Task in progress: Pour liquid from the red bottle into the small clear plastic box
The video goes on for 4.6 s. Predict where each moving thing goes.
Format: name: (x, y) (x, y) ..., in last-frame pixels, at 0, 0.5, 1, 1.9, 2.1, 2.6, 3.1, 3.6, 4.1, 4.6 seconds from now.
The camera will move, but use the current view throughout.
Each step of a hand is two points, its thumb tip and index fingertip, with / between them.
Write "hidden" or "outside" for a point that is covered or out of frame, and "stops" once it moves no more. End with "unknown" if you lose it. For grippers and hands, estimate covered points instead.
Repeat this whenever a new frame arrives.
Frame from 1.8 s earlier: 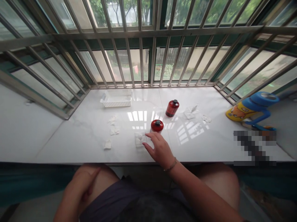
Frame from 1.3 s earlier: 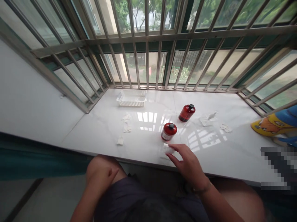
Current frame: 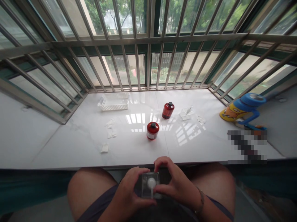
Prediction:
small clear plastic box: (150, 186) (151, 174) (157, 175) (156, 176) (158, 177) (158, 178) (155, 175) (154, 173) (155, 172) (151, 169)
white pump dispenser top: (151, 183) (152, 171) (158, 172) (159, 172) (161, 173) (161, 173) (163, 170) (166, 169) (169, 168) (180, 151)
left hand: (153, 203)/(148, 172) (154, 185)/(147, 162) (156, 185)/(153, 163) (156, 186)/(154, 163) (160, 190)/(157, 164) (159, 192)/(156, 165) (158, 188)/(154, 163) (157, 185)/(152, 161) (158, 185)/(152, 161) (153, 178)/(148, 158)
right hand: (154, 189)/(157, 169) (161, 175)/(161, 157) (158, 185)/(162, 157) (158, 177)/(163, 155) (161, 179)/(166, 155) (159, 179)/(166, 151) (163, 176)/(170, 151) (166, 174)/(172, 151) (168, 172)/(174, 150) (179, 152)/(183, 142)

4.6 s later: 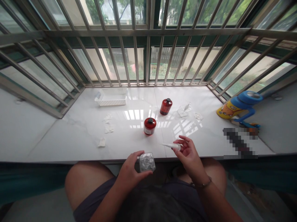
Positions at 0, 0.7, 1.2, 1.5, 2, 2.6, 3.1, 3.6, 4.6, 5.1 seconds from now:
small clear plastic box: (147, 163) (133, 141) stops
white pump dispenser top: (175, 146) (184, 135) (189, 134) stops
red bottle with white label: (150, 126) (150, 126) (149, 126) (152, 129) (158, 139) stops
black bottle cap: (150, 121) (150, 121) (151, 121) (154, 126) (159, 135) stops
left hand: (149, 171)/(144, 153) (135, 143)/(128, 134) (138, 147)/(124, 133) (151, 154)/(141, 138) (160, 142)/(156, 130) (161, 144)/(153, 130) (155, 141)/(153, 130) (159, 143)/(154, 130) stops
right hand: (175, 147)/(179, 137) (181, 135)/(183, 129) (149, 124)/(151, 115) (153, 127)/(155, 120) (158, 137)/(162, 131) (162, 141)/(164, 130) (156, 137)/(154, 132) (160, 138)/(158, 129) (160, 139)/(158, 126) (159, 140)/(158, 124)

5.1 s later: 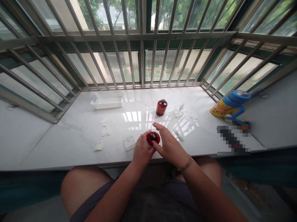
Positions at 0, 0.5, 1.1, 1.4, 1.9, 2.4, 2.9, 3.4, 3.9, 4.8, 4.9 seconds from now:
small clear plastic box: (129, 143) (129, 143) (129, 143) (129, 143) (129, 143) (129, 143) (129, 143) (130, 144) (130, 146) (136, 151) (138, 153)
red bottle with white label: (153, 139) (152, 139) (153, 139) (153, 140) (152, 140) (153, 140) (153, 141) (153, 141) (153, 141) (159, 143) (161, 144)
black bottle cap: (154, 136) (153, 135) (159, 130) (163, 132) (164, 133) (164, 130) (160, 131) stops
left hand: (154, 144)/(150, 132) (154, 143)/(150, 132) (159, 146)/(151, 132) (158, 146)/(151, 132) (158, 146)/(151, 132) (158, 147)/(150, 131) (136, 149)/(125, 137) (131, 147)/(124, 137) (132, 149)/(124, 140) (140, 159)/(133, 143) (142, 159)/(136, 143)
right hand: (154, 141)/(152, 125) (152, 139)/(153, 125) (158, 132)/(160, 128) (164, 129)/(162, 130) (166, 131)/(164, 132) (164, 129)/(165, 131) (165, 131)/(162, 129) (150, 149)/(155, 132) (148, 150)/(154, 134) (159, 148)/(160, 134) (162, 149)/(161, 134)

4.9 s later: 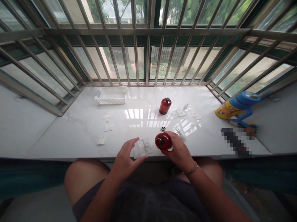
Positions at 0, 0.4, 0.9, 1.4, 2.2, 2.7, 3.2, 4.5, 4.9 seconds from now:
small clear plastic box: (141, 149) (146, 151) stops
left hand: (145, 156)/(139, 139) (151, 159)/(144, 141) stops

